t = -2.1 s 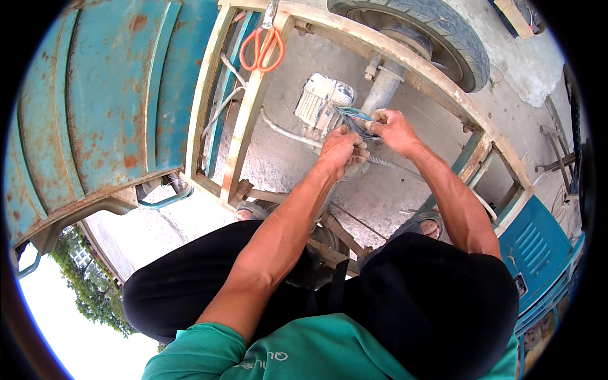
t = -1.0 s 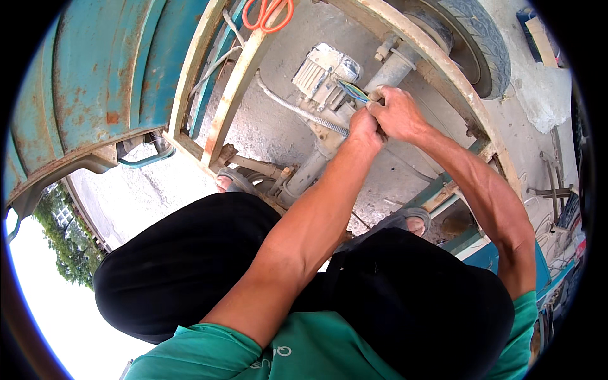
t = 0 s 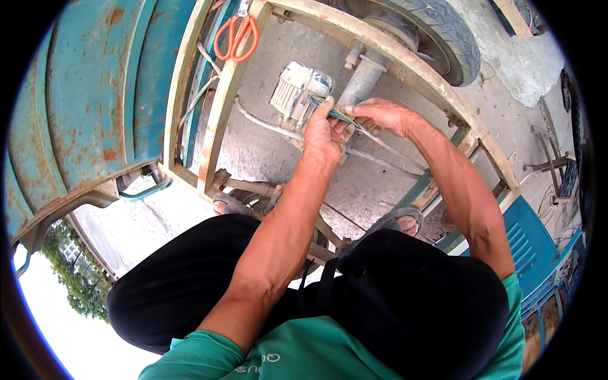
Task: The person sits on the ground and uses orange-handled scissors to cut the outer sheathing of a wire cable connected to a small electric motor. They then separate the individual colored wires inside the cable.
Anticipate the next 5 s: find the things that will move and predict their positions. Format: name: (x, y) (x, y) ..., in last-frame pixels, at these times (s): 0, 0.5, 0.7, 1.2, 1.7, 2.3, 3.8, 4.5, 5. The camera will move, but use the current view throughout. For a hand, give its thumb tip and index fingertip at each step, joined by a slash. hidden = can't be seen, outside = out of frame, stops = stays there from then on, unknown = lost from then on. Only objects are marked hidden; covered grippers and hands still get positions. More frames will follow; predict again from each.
left hand: (328, 99)/(336, 104) (321, 99)/(331, 108) (320, 100)/(331, 109) (323, 99)/(331, 111) (322, 110)/(335, 119) (325, 105)/(335, 116) (336, 120)/(336, 121) (337, 119)/(338, 122) (338, 118)/(341, 120)
right hand: (346, 111)/(349, 120) (345, 111)/(344, 123) (344, 112)/(353, 117) (349, 109)/(360, 115) (348, 118)/(352, 124) (349, 110)/(361, 115) (353, 120)/(353, 120) stops

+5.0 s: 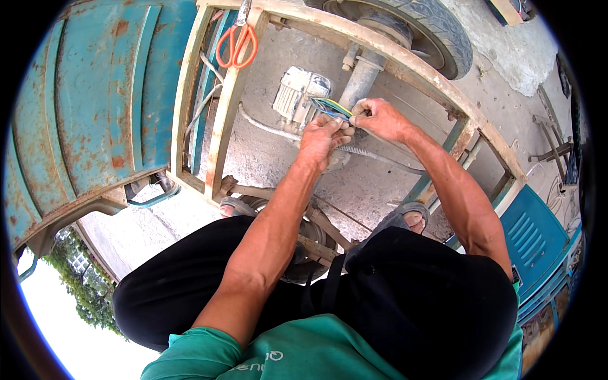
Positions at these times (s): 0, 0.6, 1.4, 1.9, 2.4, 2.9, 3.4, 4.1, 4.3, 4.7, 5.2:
left hand: (339, 118)/(342, 120) (339, 121)/(340, 120) (343, 123)/(343, 121) (344, 122)/(344, 122) (344, 119)/(343, 117) (332, 105)/(336, 106) stops
right hand: (352, 121)/(357, 117) (352, 122)/(355, 118) (357, 116)/(356, 118) (356, 121)/(354, 121) (362, 131)/(354, 122) (363, 132)/(357, 119) (364, 139)/(362, 131) (363, 138)/(364, 136) stops

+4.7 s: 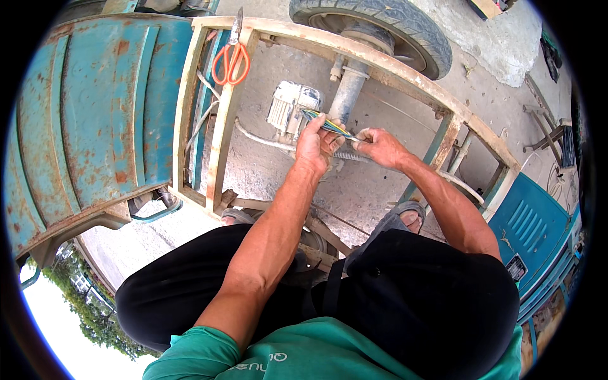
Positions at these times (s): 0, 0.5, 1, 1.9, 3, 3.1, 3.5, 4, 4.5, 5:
right hand: (355, 147)/(358, 144) (356, 148)/(359, 143) (356, 148)/(359, 144) (356, 148)/(360, 144) (345, 134)/(348, 143) (344, 133)/(346, 142) (346, 130)/(353, 137) (344, 131)/(351, 140) (334, 124)/(332, 135) (337, 118)/(353, 119)

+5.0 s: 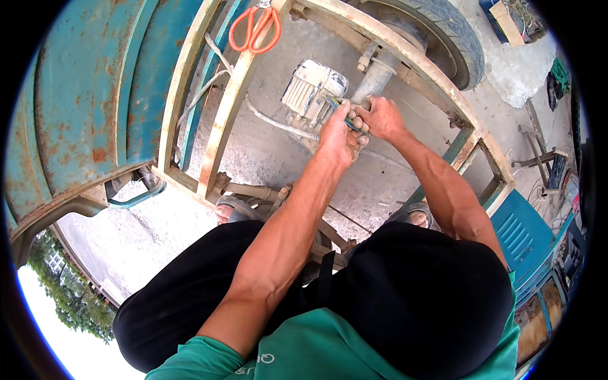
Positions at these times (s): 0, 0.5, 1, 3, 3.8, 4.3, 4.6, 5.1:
left hand: (345, 101)/(352, 113) (347, 101)/(354, 111) (347, 113)/(356, 116) (324, 83)/(315, 64) (311, 88)/(312, 63) (316, 89)/(319, 64) (331, 93)/(318, 65) (340, 94)/(326, 67)
right hand: (355, 108)/(369, 112) (358, 107)/(369, 110) (348, 105)/(353, 113) (377, 135)/(380, 139) stops

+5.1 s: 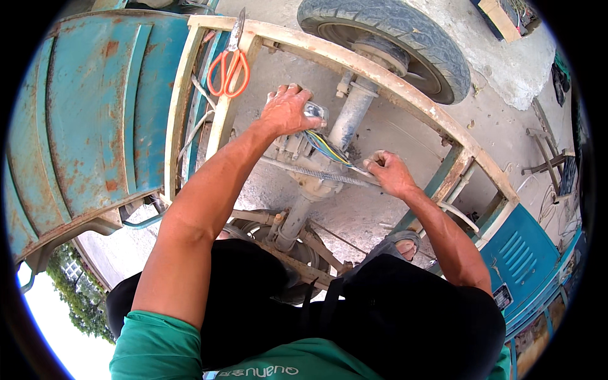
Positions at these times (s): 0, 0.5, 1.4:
left hand: (321, 124)/(308, 96) (287, 83)/(282, 87) (274, 96)/(270, 101)
right hand: (365, 163)/(372, 166) (369, 165)/(374, 167) (433, 93)/(436, 90)

